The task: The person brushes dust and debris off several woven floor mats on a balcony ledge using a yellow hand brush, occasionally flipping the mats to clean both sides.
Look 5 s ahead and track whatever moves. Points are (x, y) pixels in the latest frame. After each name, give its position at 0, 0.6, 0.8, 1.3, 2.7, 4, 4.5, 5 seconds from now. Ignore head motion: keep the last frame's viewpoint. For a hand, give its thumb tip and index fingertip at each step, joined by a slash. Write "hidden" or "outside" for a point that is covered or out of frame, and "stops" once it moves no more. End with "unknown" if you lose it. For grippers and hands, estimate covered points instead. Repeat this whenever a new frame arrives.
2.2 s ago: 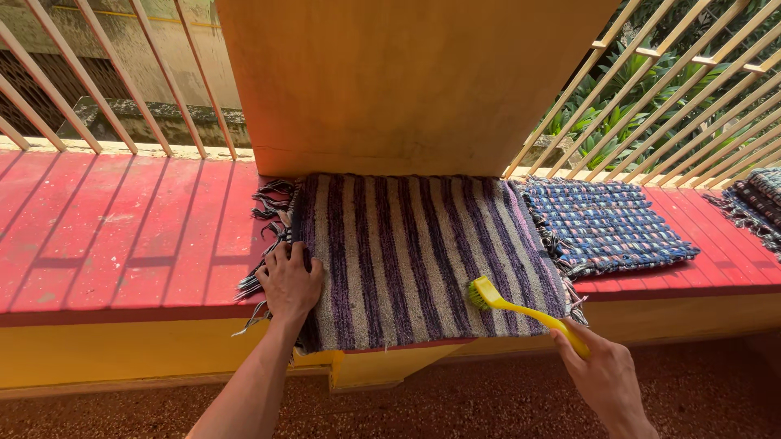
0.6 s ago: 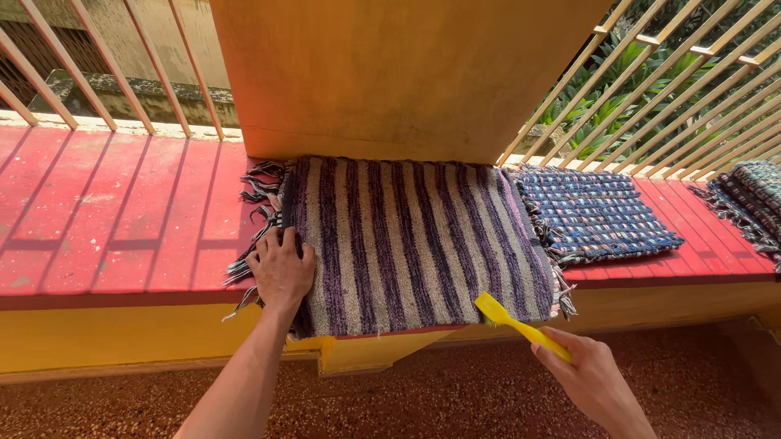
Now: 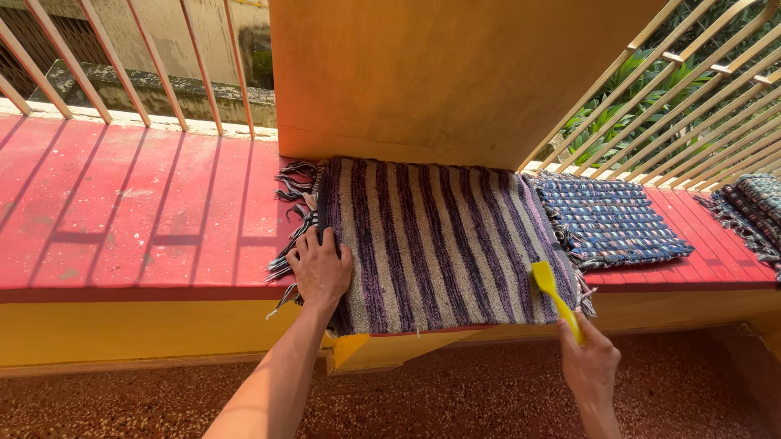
yellow hand brush: (558, 301) (605, 315) (465, 306) (546, 262) (493, 265) (442, 250) (382, 192) (414, 189)
right hand: (565, 323)/(575, 311) (597, 333)/(607, 327) (473, 342)/(474, 319) (553, 282)/(551, 281) (500, 288)/(500, 279) (456, 272)/(453, 263) (393, 201)/(393, 208) (411, 204)/(408, 208)

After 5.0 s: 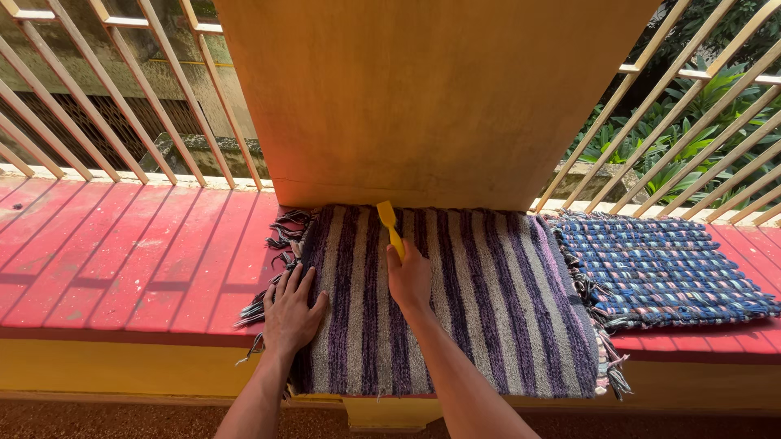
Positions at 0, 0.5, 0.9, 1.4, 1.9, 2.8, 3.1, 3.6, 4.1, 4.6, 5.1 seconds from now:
yellow hand brush: (393, 233) (374, 244) (384, 244) (370, 250) (384, 250) (368, 268) (357, 274) (360, 286) (378, 296) (377, 321) (376, 333)
left hand: (324, 295)/(309, 267) (325, 295)/(310, 267) (325, 295)/(309, 268) (325, 296)/(310, 268) (325, 296)/(310, 268) (324, 297)/(305, 267) (317, 294)/(300, 267) (303, 290)/(300, 267) (295, 295)/(301, 275) stops
right hand: (387, 249)/(390, 252) (385, 260)/(384, 259) (395, 256)/(395, 259) (379, 266)/(381, 265) (387, 271)/(388, 274) (380, 286)/(381, 286) (372, 292)/(375, 288) (369, 311)/(375, 300) (382, 326)/(392, 313) (386, 351)/(401, 337) (379, 371)/(396, 353)

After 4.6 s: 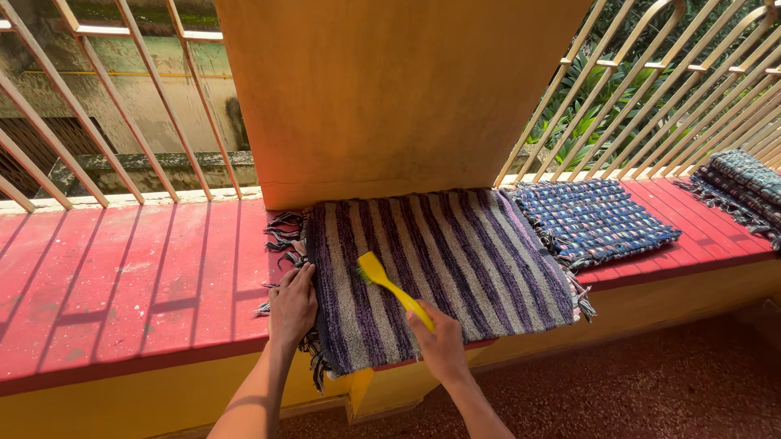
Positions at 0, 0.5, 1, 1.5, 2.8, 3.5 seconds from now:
yellow hand brush: (395, 290) (397, 300) (391, 307) (414, 303) (407, 328) (389, 364)
right hand: (411, 312)/(417, 301) (410, 329)/(416, 315) (412, 332)/(416, 320) (419, 335)/(426, 319) (415, 362)/(424, 347) (415, 402)/(418, 381)

